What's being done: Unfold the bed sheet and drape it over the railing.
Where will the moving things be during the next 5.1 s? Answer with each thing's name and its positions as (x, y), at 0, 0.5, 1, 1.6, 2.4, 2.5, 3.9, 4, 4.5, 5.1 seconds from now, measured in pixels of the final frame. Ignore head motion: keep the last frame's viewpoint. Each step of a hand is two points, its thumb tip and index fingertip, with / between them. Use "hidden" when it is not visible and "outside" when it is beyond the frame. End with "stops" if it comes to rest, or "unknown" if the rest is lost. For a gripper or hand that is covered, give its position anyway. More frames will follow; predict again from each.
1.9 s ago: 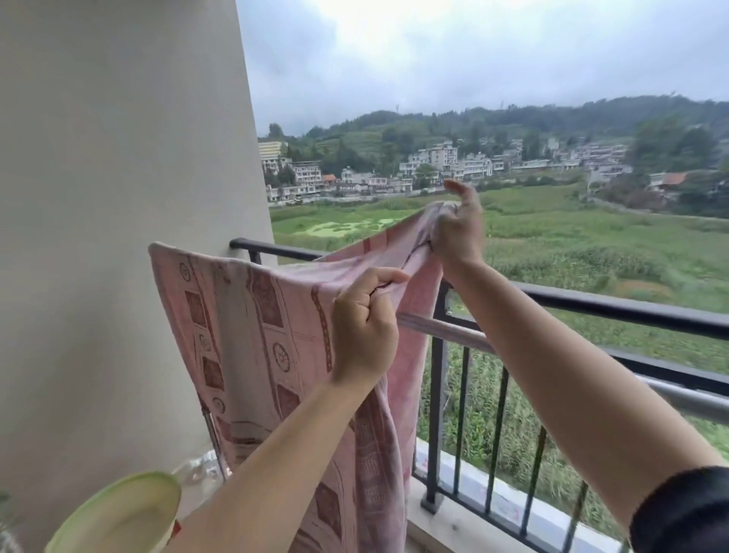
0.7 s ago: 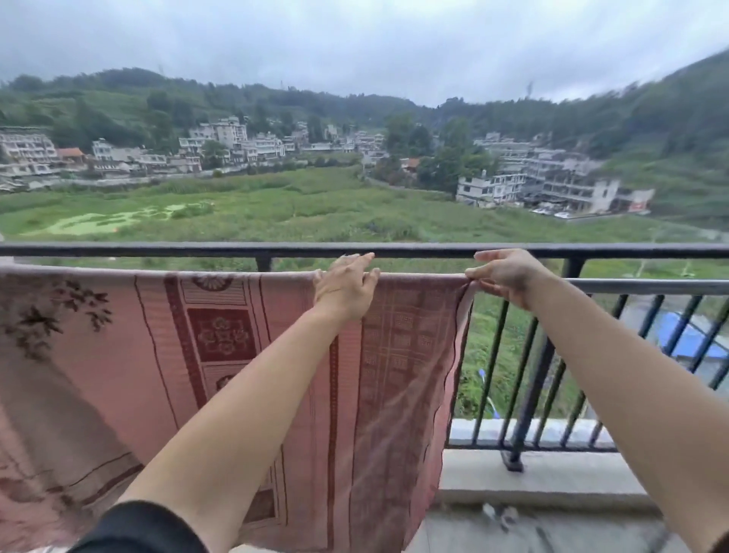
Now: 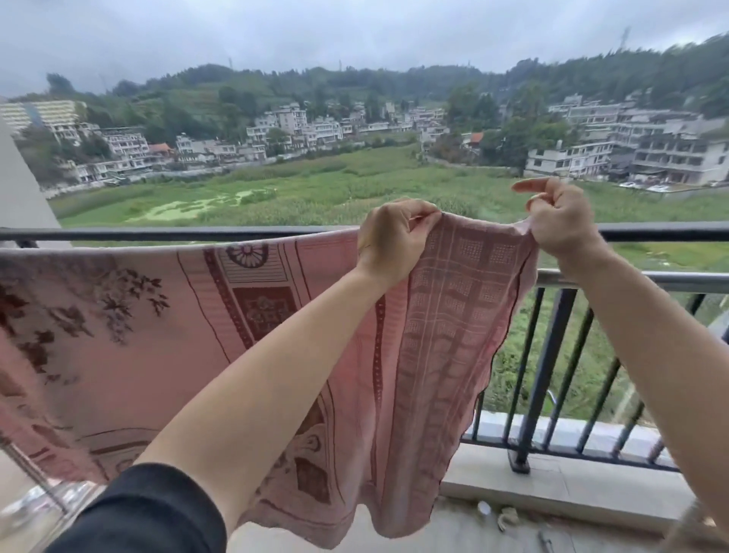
pink patterned bed sheet: (228, 365) (322, 393) (315, 389) (420, 417) (511, 430) (480, 437) (235, 331) stops
left hand: (435, 214)/(436, 212) (508, 270)/(509, 268) (506, 277)/(505, 272) (591, 249)/(587, 248) (639, 259)/(587, 274) (637, 270)/(583, 285) outside outside outside outside
right hand: (537, 199)/(512, 189) (619, 251)/(633, 233) (609, 296)/(618, 305) outside outside outside (36, 398)/(36, 369) (23, 392)/(23, 366) outside outside

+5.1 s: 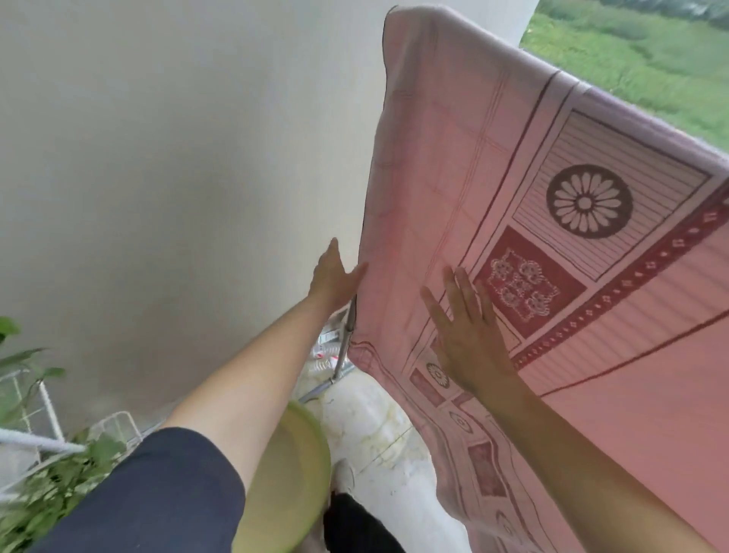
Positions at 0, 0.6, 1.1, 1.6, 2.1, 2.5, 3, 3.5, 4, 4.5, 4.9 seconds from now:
pink patterned bed sheet: (569, 308) (525, 253) (475, 256) (468, 228) (489, 265) (533, 288) (621, 447) (703, 516) stops
left hand: (366, 262)/(330, 240) (349, 245)/(342, 246) (367, 293)/(367, 297) (331, 187)/(330, 197) (369, 145)/(363, 175) (381, 148)/(370, 174) (375, 157)/(370, 135) outside unknown
right hand: (446, 331)/(431, 281) (382, 215)/(370, 171) (398, 24)/(419, 30) (404, 14)/(411, 37) (399, 6)/(405, 11) (492, 34)/(540, 68) (605, 193)/(707, 126) outside unknown

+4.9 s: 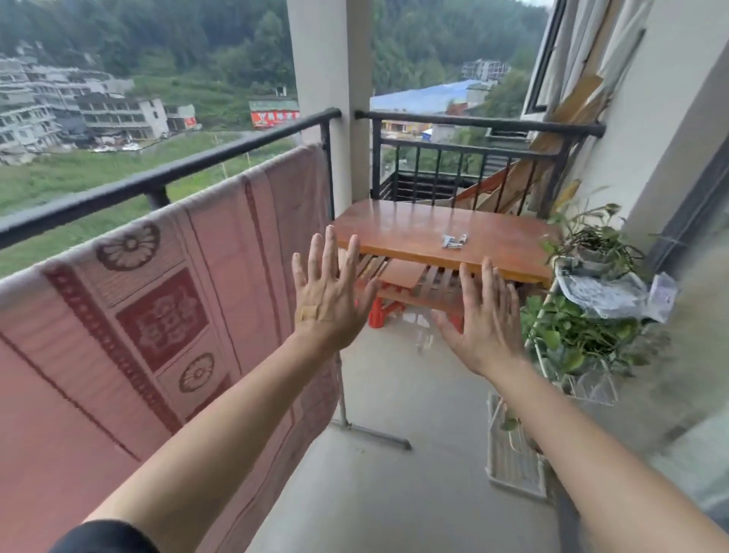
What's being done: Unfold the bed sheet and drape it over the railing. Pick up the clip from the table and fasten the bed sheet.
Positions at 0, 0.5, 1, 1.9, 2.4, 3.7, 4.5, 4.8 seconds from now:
pink patterned bed sheet: (148, 365) (148, 365) (148, 365) (148, 365) (148, 365) (148, 365) (262, 269) (251, 271)
silver metal clip: (454, 245) (454, 245) (454, 245) (454, 245) (454, 216) (314, 226) stops
left hand: (373, 278)/(351, 237) (443, 261)/(431, 242) (445, 218)/(434, 206) (432, 246)/(426, 244) (425, 226)/(417, 223) (337, 224)/(329, 238) (334, 236)/(338, 237) (333, 238)/(337, 240)
right hand: (438, 310)/(469, 266) (486, 272)/(507, 252) (470, 233)/(482, 218) (454, 246)/(454, 241) (452, 215)/(455, 215) (316, 220)/(312, 226) (309, 223)/(309, 224) (322, 227)/(317, 231)

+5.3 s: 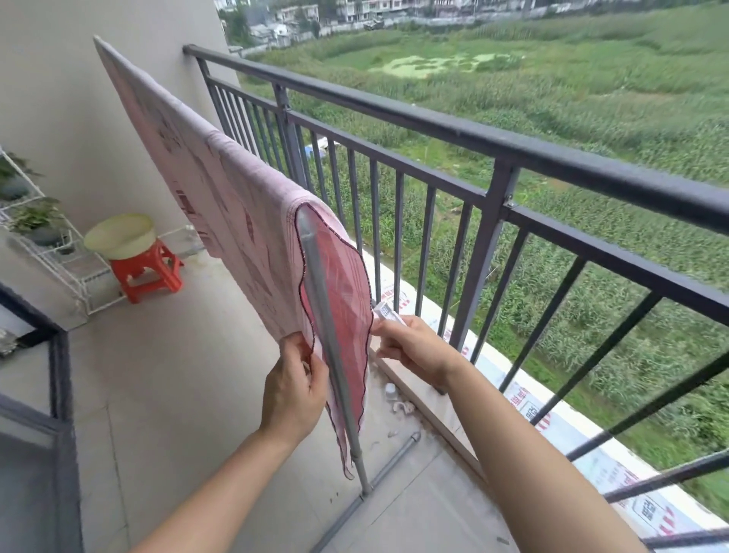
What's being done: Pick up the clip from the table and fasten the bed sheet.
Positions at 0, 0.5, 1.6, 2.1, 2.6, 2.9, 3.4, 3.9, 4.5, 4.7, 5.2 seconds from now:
pink patterned bed sheet: (239, 217) (220, 219) (173, 241) (158, 242) (141, 237) (98, 256) outside stops
silver metal clip: (387, 314) (364, 338) (370, 317) (353, 319) stops
left hand: (316, 355)/(310, 344) (316, 325)/(351, 275) (323, 272)/(319, 274) (334, 279)/(333, 274) (335, 276)/(332, 274) (390, 258)/(379, 243) (596, 535)/(612, 471) outside outside outside outside
right hand: (368, 331)/(390, 338) (343, 346)/(351, 359) (364, 331)/(380, 319) (349, 326)/(381, 358) (335, 329)/(356, 326) (376, 336)/(396, 313) outside outside outside outside outside

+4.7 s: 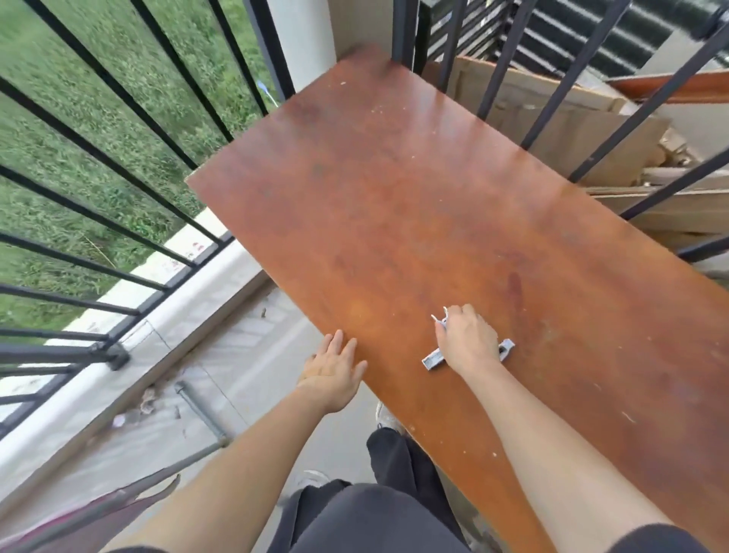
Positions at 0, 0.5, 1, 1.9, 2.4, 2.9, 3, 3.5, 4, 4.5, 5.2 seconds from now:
pink patterned bed sheet: (85, 527) (85, 527) (85, 527) outside outside outside outside outside outside stops
silver metal clip: (442, 320) (216, 308) (95, 482) (82, 493) (101, 484) (54, 520) (48, 522) (45, 527) (43, 520) (40, 513) (40, 513)
silver metal clip: (434, 358) (434, 358) (434, 358) (434, 358) (434, 358) (434, 358) (434, 358) (434, 358) (434, 358) (417, 349) (392, 335)
left hand: (363, 359)/(351, 336) (141, 403)/(107, 374) outside outside (15, 552)/outside outside/(12, 550) outside/(14, 548) outside/(11, 549) (33, 447)/(6, 424) (293, 344)/(281, 307) (306, 354)/(294, 328)
right hand: (440, 321)/(452, 318) (207, 328)/(207, 311) (82, 503)/(91, 473) (84, 499)/(89, 484) (99, 494)/(105, 476) (64, 512)/(83, 506) (55, 517)/(74, 510) (57, 536)/(54, 503) (120, 420)/(123, 370) (370, 329)/(391, 297) (380, 342)/(385, 329)

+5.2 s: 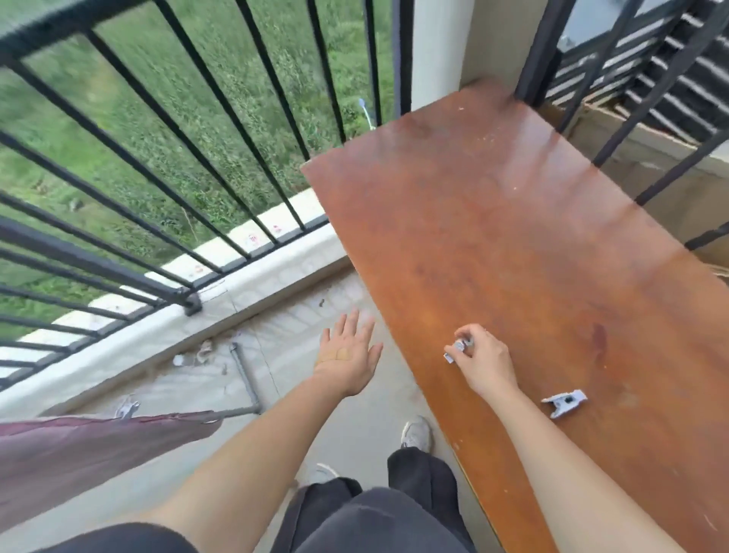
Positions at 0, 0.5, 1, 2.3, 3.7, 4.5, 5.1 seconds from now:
pink patterned bed sheet: (68, 462) (68, 462) (68, 462) (68, 462) (68, 462) (68, 462) outside
silver metal clip: (457, 349) (17, 497) outside hidden hidden outside outside
left hand: (378, 340)/(370, 315) outside outside unknown
right hand: (446, 351)/(454, 340) (52, 490)/(82, 450) outside unknown

